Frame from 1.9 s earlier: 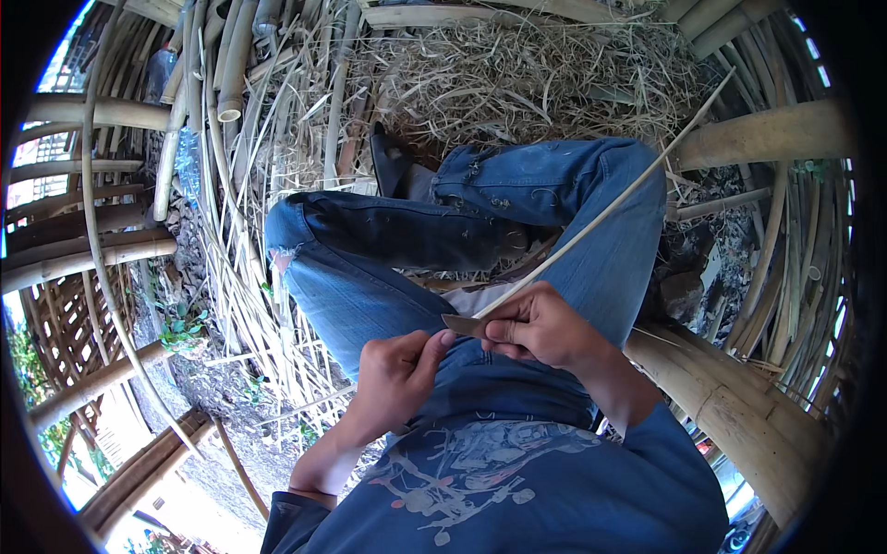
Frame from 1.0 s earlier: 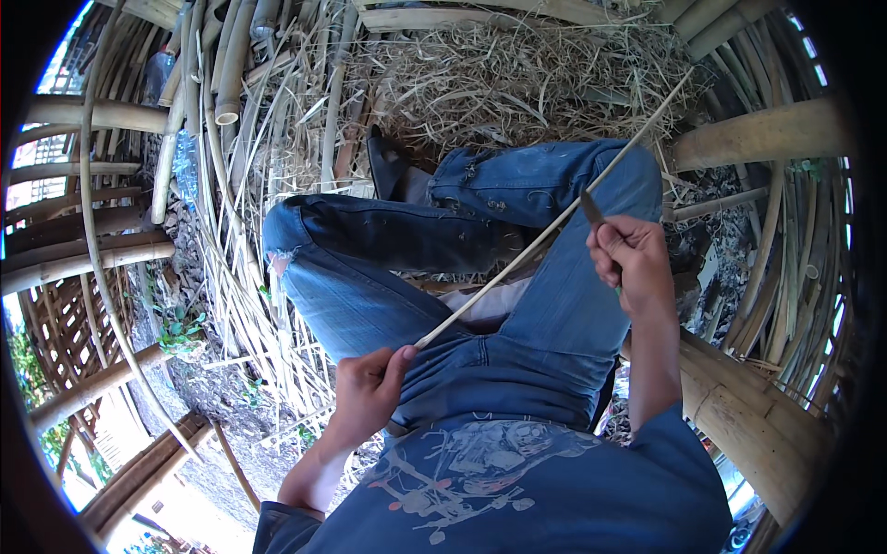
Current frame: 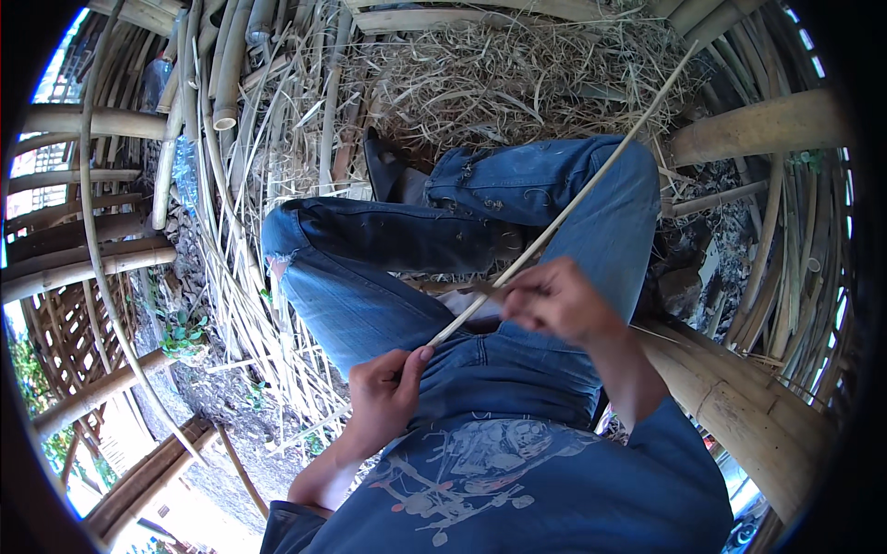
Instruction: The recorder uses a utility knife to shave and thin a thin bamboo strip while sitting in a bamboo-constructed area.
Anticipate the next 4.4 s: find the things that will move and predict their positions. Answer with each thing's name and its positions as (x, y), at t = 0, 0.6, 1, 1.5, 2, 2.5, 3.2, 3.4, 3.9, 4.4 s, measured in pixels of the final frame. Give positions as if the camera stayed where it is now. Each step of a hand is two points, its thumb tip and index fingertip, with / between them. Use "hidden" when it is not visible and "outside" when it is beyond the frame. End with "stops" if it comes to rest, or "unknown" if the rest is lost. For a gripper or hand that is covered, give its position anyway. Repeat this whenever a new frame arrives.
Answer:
long thin bamboo strip: (518, 265) (526, 267) (511, 263) (509, 265) (512, 265) (516, 269) (543, 256) (525, 249) (522, 257) (528, 259)
green-handled utility knife: (513, 298) (482, 330) (573, 231) (554, 245) (540, 269) (572, 234) (575, 231) (541, 272) (523, 289) (539, 272)
left hand: (424, 352)/(418, 375) (435, 347)/(431, 363) (421, 353)/(417, 370) (418, 357)/(414, 371) (419, 358)/(416, 365) (417, 364)/(412, 375) (485, 323)/(504, 327) (483, 311)/(497, 309) (479, 328)/(479, 322) (473, 338)/(476, 328)
right hand: (506, 295)/(503, 307) (478, 328)/(470, 332) (564, 237)/(556, 244) (548, 253)/(539, 259) (532, 266)/(526, 274) (575, 224)/(568, 244) (571, 226)/(551, 238) (543, 260)/(537, 274) (488, 301)/(521, 293) (525, 268)/(548, 274)

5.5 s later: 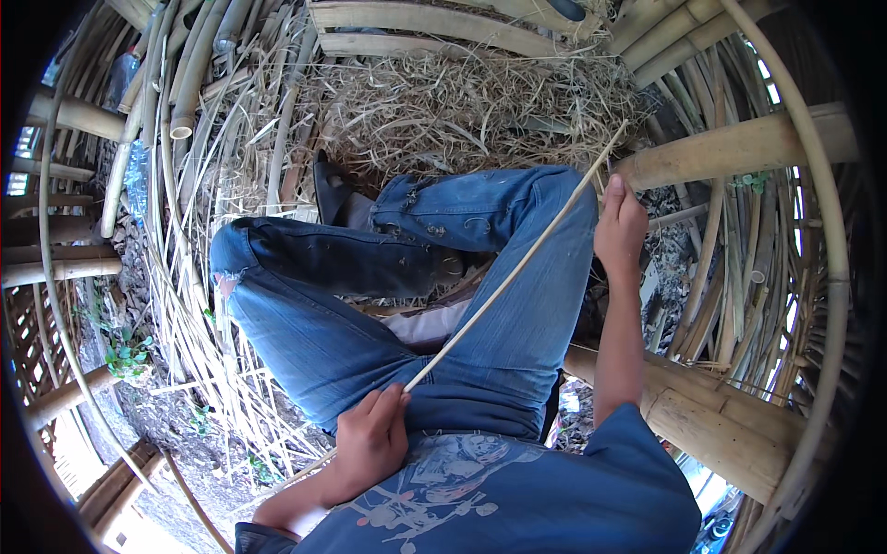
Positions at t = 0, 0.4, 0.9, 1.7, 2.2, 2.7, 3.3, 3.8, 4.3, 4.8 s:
long thin bamboo strip: (493, 296) (468, 277) (471, 281) (466, 273) (472, 278) (476, 286) (466, 277) (464, 276) (461, 275) (454, 277)
green-handled utility knife: (611, 187) (477, 304) (517, 252) (492, 274) (494, 278) (558, 191) (496, 267) (500, 257) (497, 260) (481, 265)
left hand: (404, 399)/(404, 388) (404, 371)/(404, 363) (401, 381)/(403, 372) (398, 374)/(398, 363) (404, 378)/(404, 369) (403, 385)/(406, 379) (399, 374)/(398, 365) (397, 375)/(398, 364) (392, 371)/(392, 361) (382, 369)/(378, 356)
right hand: (613, 175)/(605, 194) (455, 308)/(478, 310) (494, 250)/(516, 260) (471, 278)/(493, 285) (470, 280)/(499, 283) (543, 191)/(554, 209) (473, 267)/(498, 273) (474, 263)/(502, 270) (477, 263)/(502, 276) (458, 273)/(481, 275)

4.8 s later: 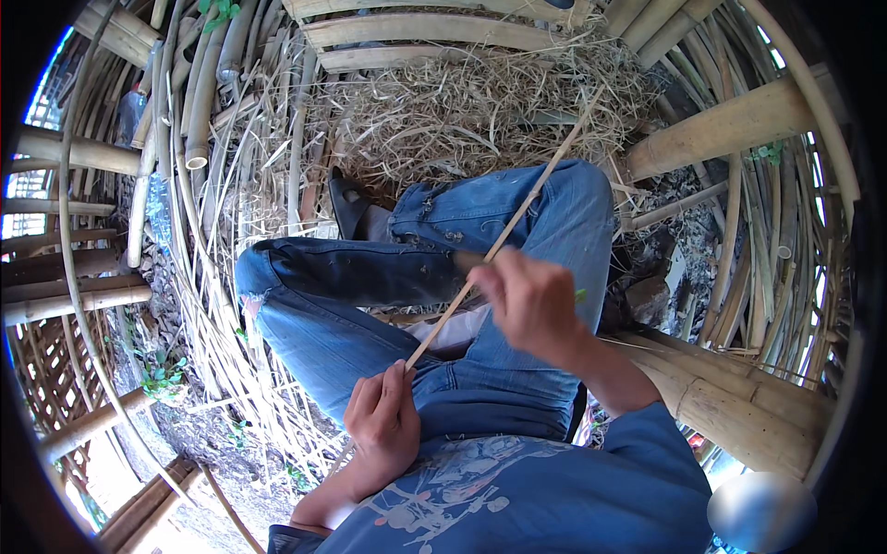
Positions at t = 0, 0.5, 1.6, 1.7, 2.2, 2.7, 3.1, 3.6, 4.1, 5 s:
long thin bamboo strip: (470, 283) (473, 284) (472, 281) (470, 279) (474, 274) (480, 270) (483, 271) (489, 276) (485, 274) (480, 275)
green-handled utility knife: (495, 269) (480, 298) (513, 256) (506, 259) (520, 245) (545, 216) (547, 212) (513, 267) (525, 249) (523, 244)
right hand: (471, 278)/(496, 278) (462, 302)/(485, 305) (481, 264)/(506, 275) (483, 258)/(507, 271) (497, 248)/(517, 260) (524, 213)/(540, 234) (530, 209)/(546, 228) (493, 268)/(513, 276) (507, 249)/(528, 260) (511, 234)/(527, 253)

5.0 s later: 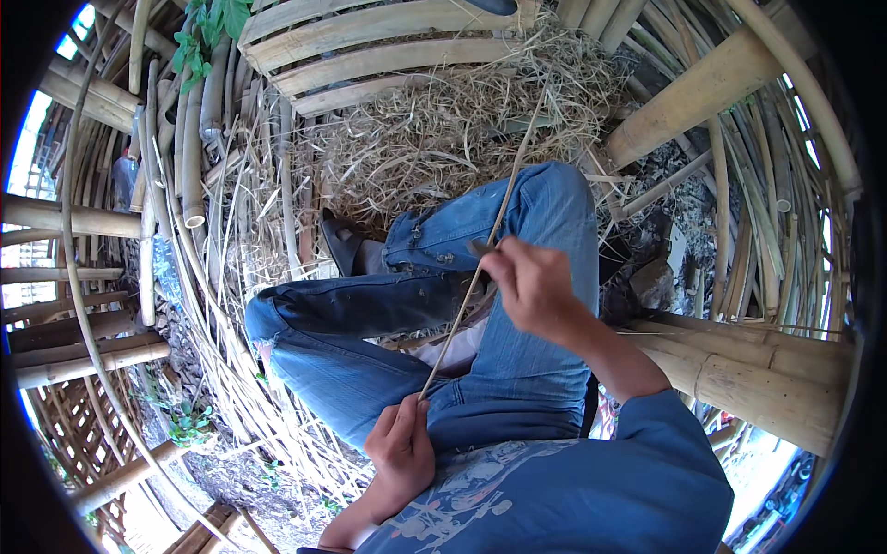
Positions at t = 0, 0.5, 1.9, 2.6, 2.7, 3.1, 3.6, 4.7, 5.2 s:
long thin bamboo strip: (468, 292) (468, 290) (475, 293) (445, 278) (420, 264) (409, 257) (411, 255) (333, 239) (328, 239)
green-handled utility knife: (502, 256) (505, 249) (523, 213) (567, 192) (626, 200) (598, 211) (573, 215) (440, 54) (426, 55)
left hand: (420, 406)/(419, 395) (421, 406)/(418, 395) (425, 406)/(424, 398) (402, 393)/(403, 388) (388, 384)/(388, 379) (381, 375)/(381, 370) (382, 368)/(383, 363) (336, 348)/(342, 350) (332, 349)/(338, 351)
right hand: (487, 249)/(508, 264) (497, 230)/(516, 248) (517, 192)/(539, 200) (573, 181)/(557, 193) (631, 182)/(593, 185) (622, 198)/(578, 186) (571, 216)/(572, 201) (427, 51)/(429, 57) (415, 50)/(416, 55)

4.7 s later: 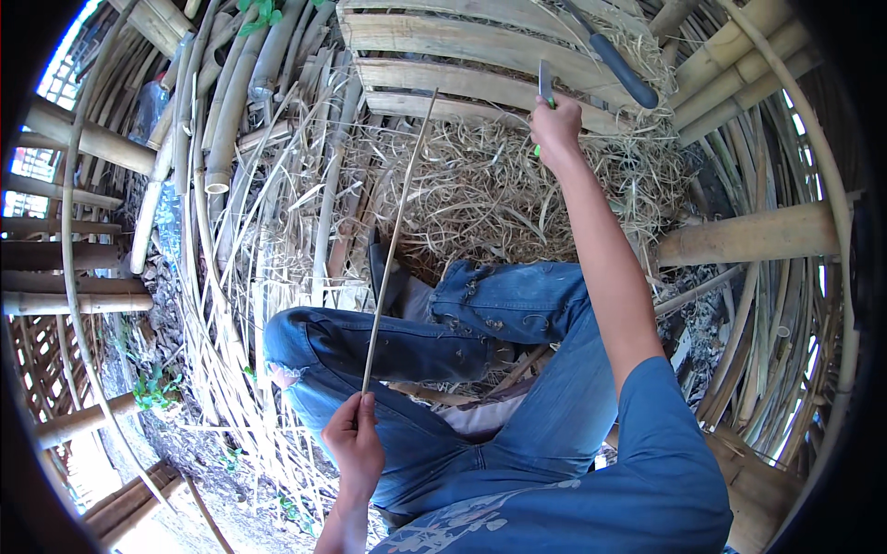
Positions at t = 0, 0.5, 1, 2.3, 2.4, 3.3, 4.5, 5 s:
long thin bamboo strip: (385, 277) (380, 275) (384, 269) (464, 315) (448, 316) (433, 323) (442, 332) (438, 326)
green-handled utility knife: (546, 107) (535, 105) (519, 143) (459, 386) (445, 401) (445, 388) (480, 315) (456, 356)
left hand: (366, 397)/(369, 396) (362, 397)/(365, 397) (367, 400)/(372, 397) (436, 418)/(447, 400) (431, 418)/(444, 404) (421, 429)/(420, 409) (422, 445)/(420, 424) (420, 450)/(417, 431)
right hand: (535, 99)/(532, 104) (527, 94)/(525, 100) (508, 146)/(502, 137) (459, 388)/(479, 375) (440, 409)/(469, 392) (439, 398)/(468, 386) (467, 335)/(496, 333) (457, 361)/(479, 355)

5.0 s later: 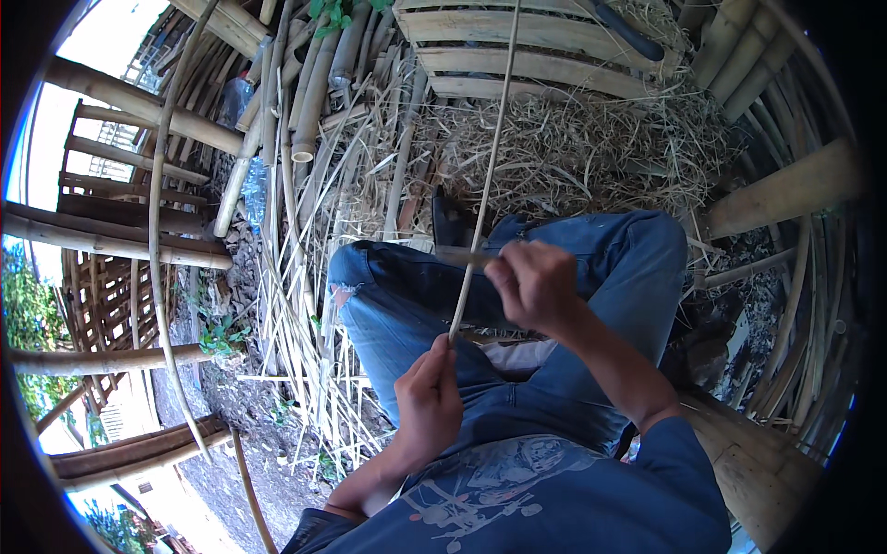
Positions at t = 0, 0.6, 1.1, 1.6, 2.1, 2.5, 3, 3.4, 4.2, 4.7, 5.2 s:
long thin bamboo strip: (477, 235) (475, 231) (479, 235) (479, 242) (472, 242) (470, 241) (482, 240) (482, 243) (494, 263) (492, 274) (529, 285)
green-handled utility knife: (491, 260) (494, 246) (501, 233) (483, 283) (490, 252) (486, 269) (520, 214) (512, 219) (579, 151) (561, 149) (607, 151)
left hand: (450, 357)/(450, 339) (453, 350)/(453, 334) (453, 359)/(454, 342) (451, 359)/(455, 346) (448, 359)/(455, 345) (446, 364)/(452, 350) (450, 366)/(454, 351) (452, 376)/(456, 360) (439, 411)/(442, 390) (432, 418)/(439, 398) (445, 405)/(451, 391)
right hand: (489, 261)/(513, 266) (486, 250)/(503, 245) (499, 233)/(515, 233) (481, 273)/(500, 270) (488, 260)/(499, 261) (487, 259)/(504, 265) (509, 222)/(524, 239) (521, 209)/(530, 227) (567, 155)/(569, 174) (559, 146)/(567, 163) (590, 134)/(577, 151)

